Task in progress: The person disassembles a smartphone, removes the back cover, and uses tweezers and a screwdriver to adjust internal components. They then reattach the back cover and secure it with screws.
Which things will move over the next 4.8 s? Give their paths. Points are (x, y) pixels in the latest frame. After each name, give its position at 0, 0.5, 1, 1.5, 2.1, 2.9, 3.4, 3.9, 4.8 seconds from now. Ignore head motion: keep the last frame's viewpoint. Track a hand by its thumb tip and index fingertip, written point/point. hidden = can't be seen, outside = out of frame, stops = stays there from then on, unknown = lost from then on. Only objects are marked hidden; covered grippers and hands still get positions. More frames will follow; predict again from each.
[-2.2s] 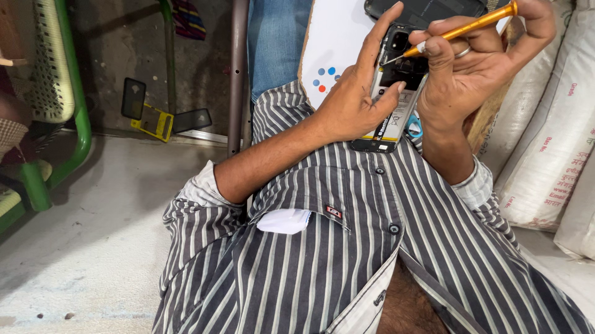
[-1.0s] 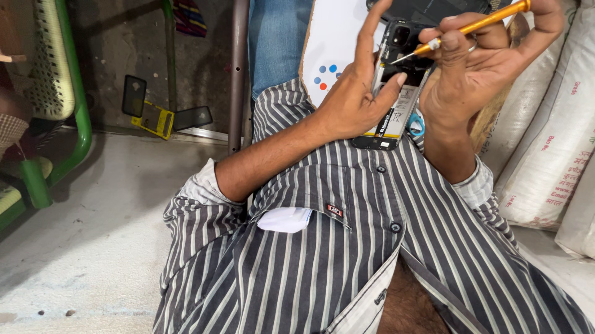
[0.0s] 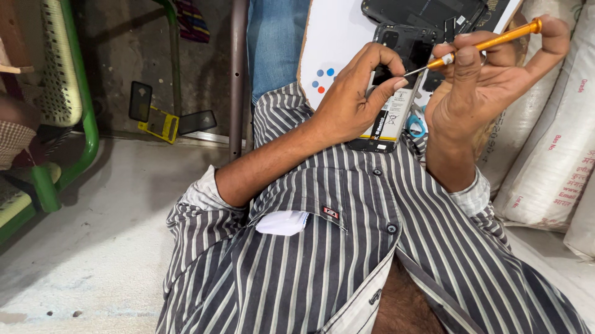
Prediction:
orange precision screwdriver: (476, 49) (487, 60) (473, 49) (466, 48) (463, 59) (452, 71) (451, 70) (461, 60) (459, 67)
left hand: (403, 83)/(398, 71) (402, 84)/(397, 72) (405, 88)/(399, 73) (402, 86)/(395, 73) (401, 96)/(403, 56) (401, 110)/(403, 58) (400, 106)/(401, 58) (399, 100)/(398, 78) (394, 94)/(389, 83)
right hand: (465, 47)/(541, 32) (466, 57)/(555, 51) (462, 46)/(535, 28) (457, 45)/(524, 25) (451, 56)/(521, 45) (430, 76)/(503, 55) (433, 73)/(502, 50) (455, 58)/(512, 34) (443, 66)/(514, 51)

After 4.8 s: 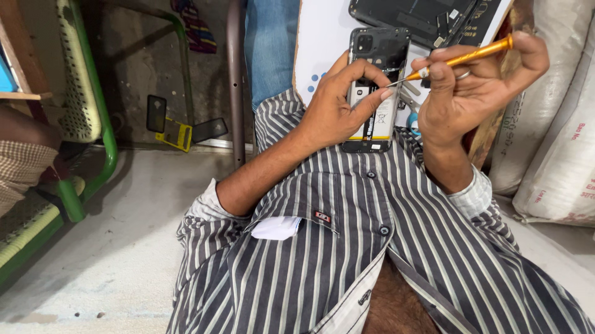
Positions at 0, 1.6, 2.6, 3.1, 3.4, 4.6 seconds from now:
opened smartphone: (374, 90) hidden (314, 92) (315, 91) (314, 90) (326, 87)
orange precision screwdriver: (453, 63) (475, 41) (385, 23) (413, 3) (433, 0) (383, 26)
right hand: (436, 64)/(508, 43) (457, 36)/(468, 24) (396, 24)/(382, 13) (419, 9)/(411, 1) (422, 0)/outside (390, 14)/(389, 6)

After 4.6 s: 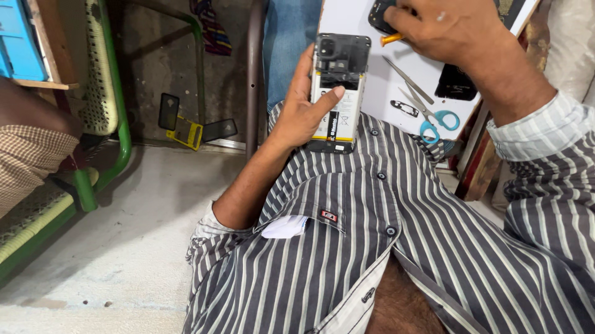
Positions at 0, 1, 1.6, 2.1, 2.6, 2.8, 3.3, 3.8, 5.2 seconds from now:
opened smartphone: (337, 94) (375, 105) (376, 105) (380, 98) (377, 99) (377, 99) (377, 100) (362, 105) (366, 109)
orange precision screwdriver: (396, 37) (407, 77) (410, 67) (466, 40) (411, 78) (408, 77) (400, 79) (388, 83) (401, 93)
left hand: (341, 90)/(325, 41) (383, 105)/(385, 70) (386, 108)/(395, 65) (362, 72)/(393, 71) (377, 90)/(390, 69) (378, 91)/(391, 70) (379, 91)/(389, 71) (361, 95)/(375, 72) (362, 104)/(372, 80)
right hand: (403, 25)/(403, 17) (382, 78)/(384, 62) (391, 70)/(392, 55) (457, 46)/(459, 20) (401, 81)/(485, 65) (397, 82)/(468, 67) (386, 87)/(456, 72) (355, 90)/(398, 73) (362, 97)/(405, 82)

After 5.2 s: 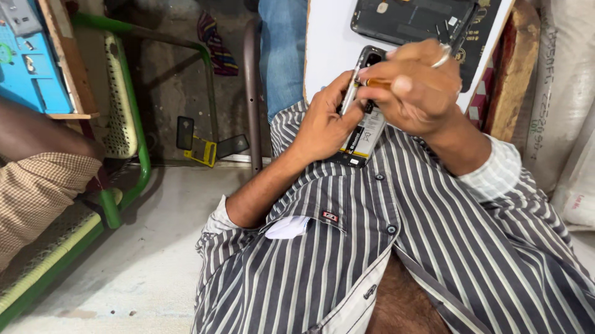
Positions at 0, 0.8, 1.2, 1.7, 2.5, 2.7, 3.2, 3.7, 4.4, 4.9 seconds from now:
opened smartphone: (364, 109) (325, 87) (336, 104) (318, 92) (347, 90) (331, 88) (325, 88) (329, 91) (343, 91) (345, 88)
orange precision screwdriver: (377, 83) (382, 95) (376, 99) stops
black SIM tray: hidden hidden (443, 33) (488, 29) (377, 96) (350, 84) (344, 82) (350, 83) (369, 83) (373, 83)
small white SIM card: hidden hidden hidden hidden hidden (436, 55) (434, 56) (435, 32) (432, 67) (408, 81)
left hand: (359, 103)/(368, 80) (353, 101)/(323, 54) (340, 119)/(335, 81) (320, 82)/(337, 70) (364, 94)/(357, 91) (342, 81)/(333, 84) (334, 79)/(327, 85) (340, 80)/(333, 86) (357, 78)/(350, 87) (360, 78)/(351, 87)
right hand: (354, 95)/(389, 75) (393, 93)/(401, 81) (437, 43)/(454, 28) (480, 25)/(494, 24) (396, 85)/(396, 76) (452, 54)/(443, 49) (437, 55)/(445, 49) (452, 34)/(441, 32) (434, 63)/(438, 60) (410, 83)/(422, 73)

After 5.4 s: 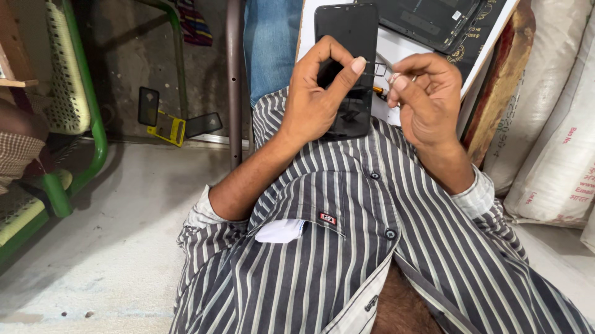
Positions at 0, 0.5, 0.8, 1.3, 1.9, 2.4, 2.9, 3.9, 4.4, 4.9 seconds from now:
opened smartphone: (343, 71) (345, 68) (347, 68) (349, 70) (406, 92) (395, 98) (391, 95) (384, 94) (381, 94) (381, 86)
black SIM tray: (374, 69) (373, 64) (375, 64) (377, 63) (546, 24) (444, 72) (435, 69) (431, 74) (435, 80) (460, 83)
small white SIM card: (394, 79) (377, 72) (375, 63) hidden hidden hidden hidden hidden hidden hidden
left hand: (361, 64)/(350, 74) (362, 59)/(352, 68) (369, 66)/(359, 70) (372, 73)/(363, 71) (387, 110)/(417, 52) (369, 111)/(411, 65) (364, 106)/(404, 64) (359, 105)/(395, 65) (366, 104)/(396, 66) (379, 99)/(403, 66)
right hand: (401, 77)/(403, 66) (383, 72)/(391, 48) (379, 66)/(377, 55) (380, 64)/(382, 57) (533, 29)/(560, 7) (453, 73)/(464, 57) (441, 67)/(449, 58) (437, 69)/(446, 67) (441, 76)/(448, 75) (460, 83)/(489, 69)

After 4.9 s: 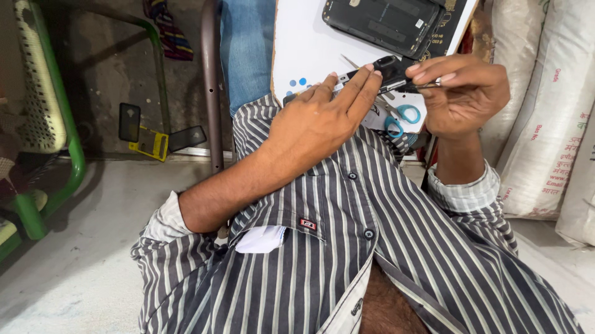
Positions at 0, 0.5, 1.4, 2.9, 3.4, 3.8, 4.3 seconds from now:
opened smartphone: (353, 91) (355, 95) (354, 97) (375, 107) (359, 110) stops
black SIM tray: (425, 85) (410, 83) (399, 88) (471, 48) (411, 88) (403, 90) (397, 92)
left hand: (353, 104)/(372, 71) (342, 107)/(365, 70) (339, 111)/(364, 74) (383, 140)/(401, 87) (371, 129)/(384, 85) stops
right hand: (425, 85)/(450, 71) (406, 84)/(427, 73) (401, 82)/(409, 84) (463, 48)/(500, 39) (409, 90)/(435, 74) (400, 82)/(415, 78) (409, 85)/(406, 91)

